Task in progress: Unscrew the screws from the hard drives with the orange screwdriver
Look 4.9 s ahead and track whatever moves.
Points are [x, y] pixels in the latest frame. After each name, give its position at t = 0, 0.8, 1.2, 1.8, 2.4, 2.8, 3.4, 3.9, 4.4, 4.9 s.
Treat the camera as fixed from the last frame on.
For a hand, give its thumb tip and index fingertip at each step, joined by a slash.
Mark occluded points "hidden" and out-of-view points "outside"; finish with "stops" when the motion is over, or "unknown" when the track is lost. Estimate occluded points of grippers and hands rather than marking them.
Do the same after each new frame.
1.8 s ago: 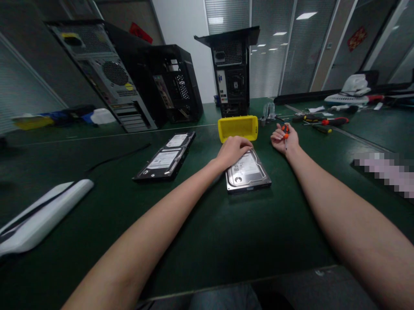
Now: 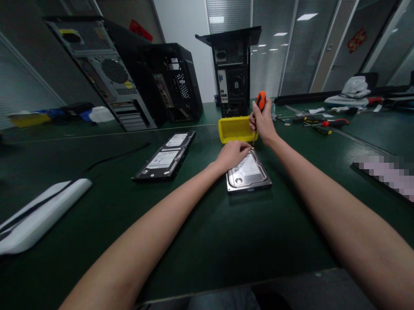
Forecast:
right hand: [253, 103]/[258, 102] [250, 104]/[254, 102] [247, 104]/[248, 112] [244, 108]/[247, 110] [249, 99]/[248, 99] [244, 105]/[247, 93] [244, 98]/[246, 99] [257, 87]/[245, 99] [249, 91]/[247, 95] [251, 87]/[245, 98]

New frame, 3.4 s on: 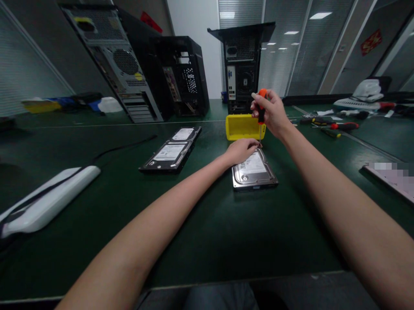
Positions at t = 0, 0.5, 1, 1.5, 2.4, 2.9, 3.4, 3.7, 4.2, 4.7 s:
orange and black screwdriver: [261, 116] [263, 116] [264, 116] [261, 115] [286, 144] [287, 149] [286, 148] [284, 152] stops
right hand: [256, 93]/[256, 96] [270, 83]/[255, 95] [262, 87]/[258, 91] [264, 83]/[255, 94] [270, 148]/[269, 146] [267, 146]/[267, 146] [261, 141]/[263, 143] [260, 144]/[261, 146] stops

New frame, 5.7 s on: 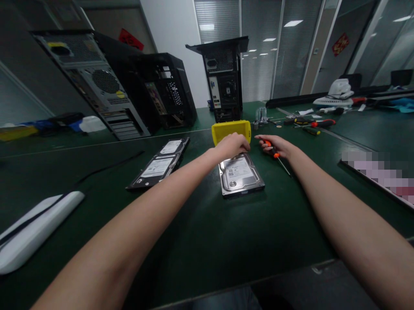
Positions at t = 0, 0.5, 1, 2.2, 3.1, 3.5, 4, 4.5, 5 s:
left hand: [245, 151]/[251, 151] [246, 152]/[248, 146] [248, 151]/[249, 149] [253, 154]/[254, 155] [251, 145]/[251, 144] [248, 151]/[249, 147] stops

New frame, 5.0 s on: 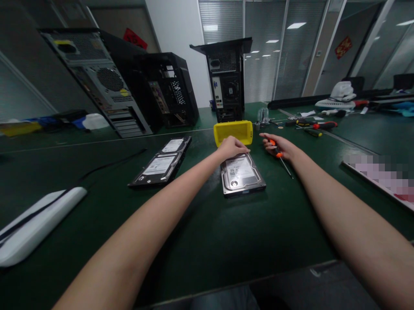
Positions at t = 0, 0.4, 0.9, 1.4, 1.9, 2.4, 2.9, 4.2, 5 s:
orange and black screwdriver: [278, 152] [278, 153] [278, 153] [265, 145] [264, 117] [250, 121] [249, 124] stops
right hand: [266, 135]/[261, 134] [266, 135]/[261, 135] [266, 135]/[262, 134] [268, 135]/[263, 125] [263, 104]/[270, 92] [246, 113]/[246, 98] [246, 119]/[242, 105] [240, 120]/[241, 105] [238, 120]/[239, 107]

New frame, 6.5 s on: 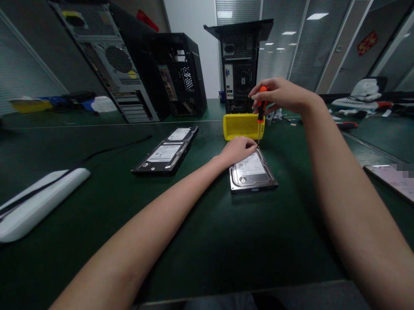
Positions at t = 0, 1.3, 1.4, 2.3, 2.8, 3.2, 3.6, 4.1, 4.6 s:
left hand: [257, 147]/[259, 148] [266, 152]/[258, 149] [266, 152]/[258, 149] [252, 146]/[258, 148] [251, 147]/[258, 148] [253, 147]/[258, 148] [253, 147]/[258, 148] [254, 148]/[259, 148] [256, 148]/[258, 148]
right hand: [253, 101]/[253, 97] [249, 96]/[252, 99] [249, 96]/[252, 99] [253, 96]/[253, 98] [253, 99]/[259, 99] [251, 90]/[257, 100] [254, 89]/[256, 99] [252, 95]/[256, 100] [253, 95]/[251, 96]

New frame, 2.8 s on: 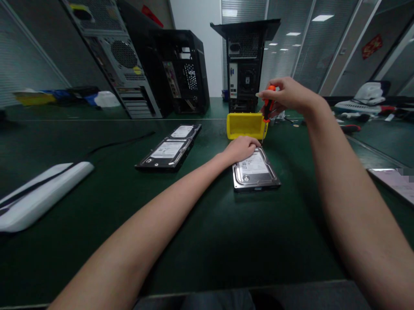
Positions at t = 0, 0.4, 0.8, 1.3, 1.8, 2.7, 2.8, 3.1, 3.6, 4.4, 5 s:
right hand: [258, 98]/[264, 99] [257, 89]/[262, 99] [260, 89]/[262, 99] [257, 94]/[261, 100] [258, 95]/[256, 96] [261, 93]/[255, 94] [260, 94]/[254, 96] [257, 97]/[259, 101] [260, 92]/[265, 101] [265, 92]/[265, 102] [259, 97]/[265, 103]

